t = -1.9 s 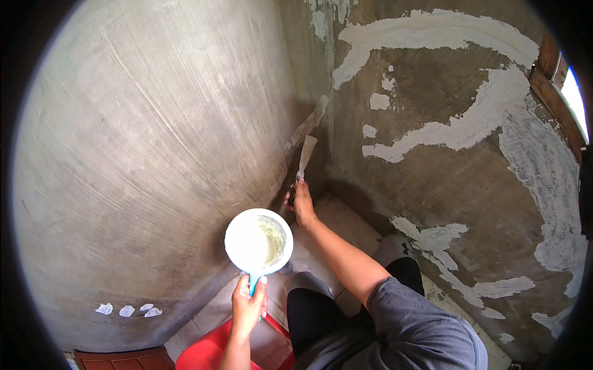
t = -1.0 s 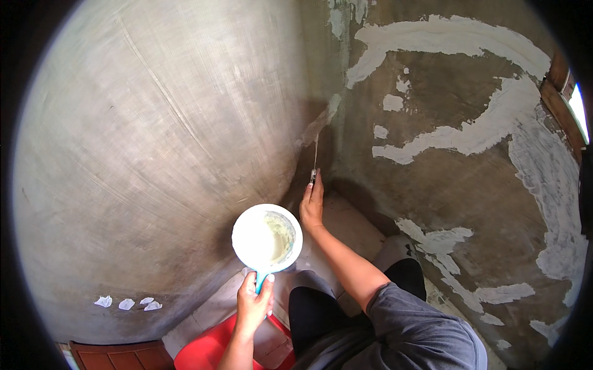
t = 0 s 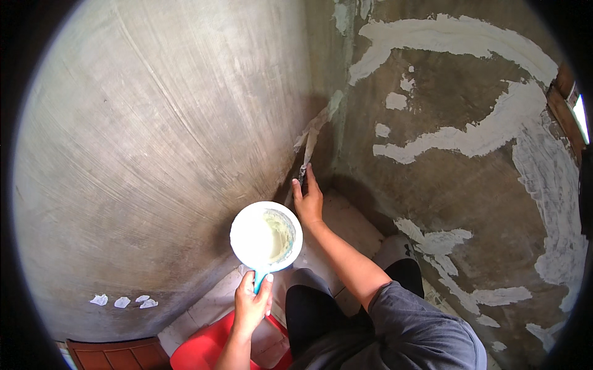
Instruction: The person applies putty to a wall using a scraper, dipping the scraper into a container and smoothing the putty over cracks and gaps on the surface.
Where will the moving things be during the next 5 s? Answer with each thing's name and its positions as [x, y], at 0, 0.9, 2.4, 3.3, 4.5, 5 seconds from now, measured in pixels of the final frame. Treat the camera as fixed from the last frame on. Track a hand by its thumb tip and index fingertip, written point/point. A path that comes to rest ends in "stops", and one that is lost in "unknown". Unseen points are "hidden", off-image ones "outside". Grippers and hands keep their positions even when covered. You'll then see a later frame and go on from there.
blue plastic dipper of white putty: [266, 238] [253, 234] [251, 234] [249, 234] [252, 235] [254, 235]
metal putty scraper with dark handle: [305, 164] [280, 188] [300, 173] [279, 194] [290, 177] [326, 148]
left hand: [270, 276]/[269, 282] [261, 274]/[259, 280] stops
right hand: [295, 181]/[310, 164] [271, 206]/[283, 189] [287, 192]/[303, 176] [270, 213]/[283, 196] [278, 197]/[292, 181] [313, 163]/[323, 152]

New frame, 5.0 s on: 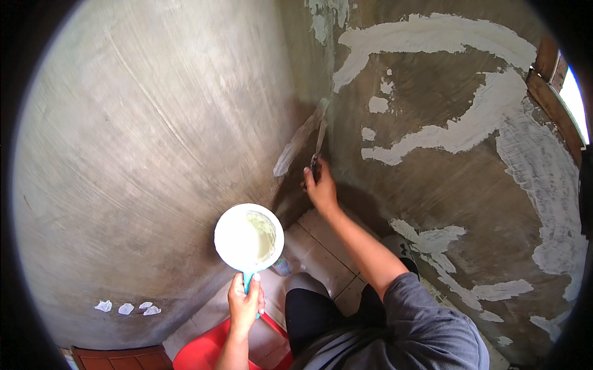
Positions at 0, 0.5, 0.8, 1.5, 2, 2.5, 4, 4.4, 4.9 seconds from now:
metal putty scraper with dark handle: [317, 154] [302, 179] [320, 137] [311, 150] [293, 195] [287, 179] [292, 187] [277, 188] [287, 176]
right hand: [305, 170]/[315, 159] [295, 195]/[304, 182] [310, 152]/[320, 140] [304, 167]/[313, 154] [288, 212]/[298, 196] [274, 194]/[289, 180] [279, 204]/[294, 189] [264, 205]/[278, 190] [272, 192]/[290, 178]

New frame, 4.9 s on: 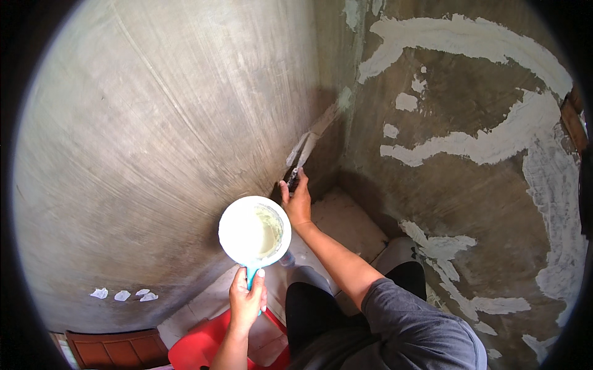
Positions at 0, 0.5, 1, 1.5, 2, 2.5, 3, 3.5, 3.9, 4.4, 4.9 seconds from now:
metal putty scraper with dark handle: [298, 166] [290, 181] [290, 191] [282, 196] [283, 192] [328, 143] [314, 160] [322, 142] [333, 143] [317, 168] [333, 142]
right hand: [281, 182]/[302, 168] [274, 197]/[292, 184] [274, 205]/[291, 193] [274, 218]/[284, 199] [274, 212]/[287, 194] [312, 157]/[329, 146] [304, 177]/[314, 162] [310, 158]/[323, 143] [318, 159]/[333, 145] [308, 185]/[318, 173] [321, 157]/[334, 144]

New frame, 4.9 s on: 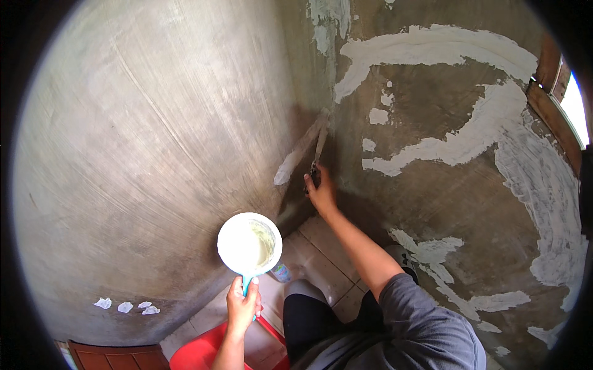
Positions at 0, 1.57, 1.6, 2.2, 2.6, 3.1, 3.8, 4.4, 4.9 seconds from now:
blue plastic dipper of white putty: [249, 245] [219, 246] [219, 246] [218, 245] [216, 245] [211, 245] [198, 252] [246, 259] [286, 261]
metal putty scraper with dark handle: [316, 161] [274, 216] [271, 215] [272, 209] [272, 217] [265, 242] [324, 246] [351, 234] [307, 264]
left hand: [256, 279]/[255, 286] [237, 282]/[239, 286] [236, 282]/[239, 286] [236, 281]/[238, 285] [235, 282]/[238, 285] [229, 280]/[233, 284] [219, 287]/[225, 287] [261, 294]/[262, 298] [289, 300]/[279, 302]
right hand: [306, 176]/[316, 162] [263, 230]/[275, 227] [262, 229]/[273, 226] [259, 220]/[273, 221] [259, 230]/[272, 230] [256, 258]/[268, 252] [326, 258]/[328, 254] [365, 246]/[364, 238] [329, 270]/[327, 262]

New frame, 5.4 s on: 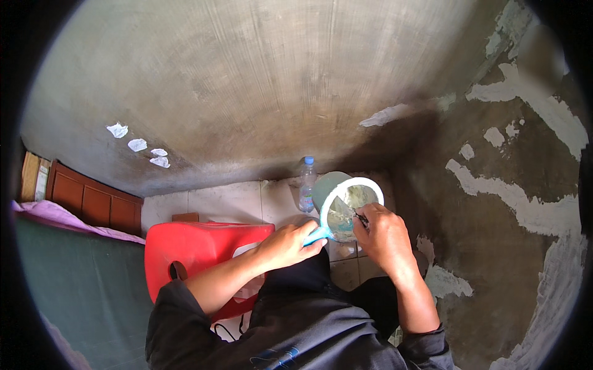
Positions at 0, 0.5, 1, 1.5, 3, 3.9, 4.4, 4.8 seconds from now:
blue plastic dipper of white putty: [347, 203] [352, 206] [347, 205] [335, 201] [260, 163] [219, 165] stops
metal putty scraper with dark handle: [353, 212] [356, 216] [355, 208] [361, 209] [374, 164] [347, 140] [346, 140] [358, 145]
left hand: [323, 243]/[311, 234] [326, 241]/[319, 229] [323, 241]/[315, 229] [308, 235]/[298, 232] [247, 204]/[247, 214] [211, 207]/[217, 212] stops
right hand: [359, 220]/[365, 218] [360, 223]/[367, 218] [365, 215]/[368, 206] [377, 216]/[375, 210] [388, 176]/[381, 175] [355, 149]/[356, 151] [355, 148]/[354, 148] [364, 151]/[364, 152]

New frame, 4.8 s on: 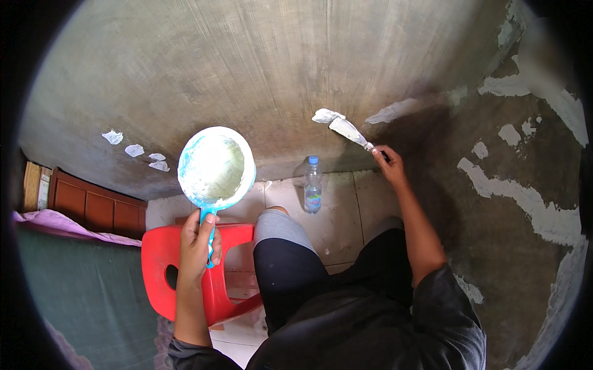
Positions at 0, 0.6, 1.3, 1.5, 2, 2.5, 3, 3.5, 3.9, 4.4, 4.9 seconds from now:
metal putty scraper with dark handle: [364, 143] [368, 143] [354, 135] [363, 146] [360, 138] [348, 138] [369, 161] [357, 148] [370, 158] [374, 155] [372, 167]
right hand: [371, 150]/[371, 150] [375, 151]/[376, 151] [363, 142]/[363, 143] [369, 152]/[369, 152] [368, 145]/[369, 146] [357, 146]/[357, 147] [377, 168]/[376, 169] [365, 154]/[364, 155] [377, 163]/[377, 164] [381, 160]/[382, 161] [376, 177]/[377, 173]

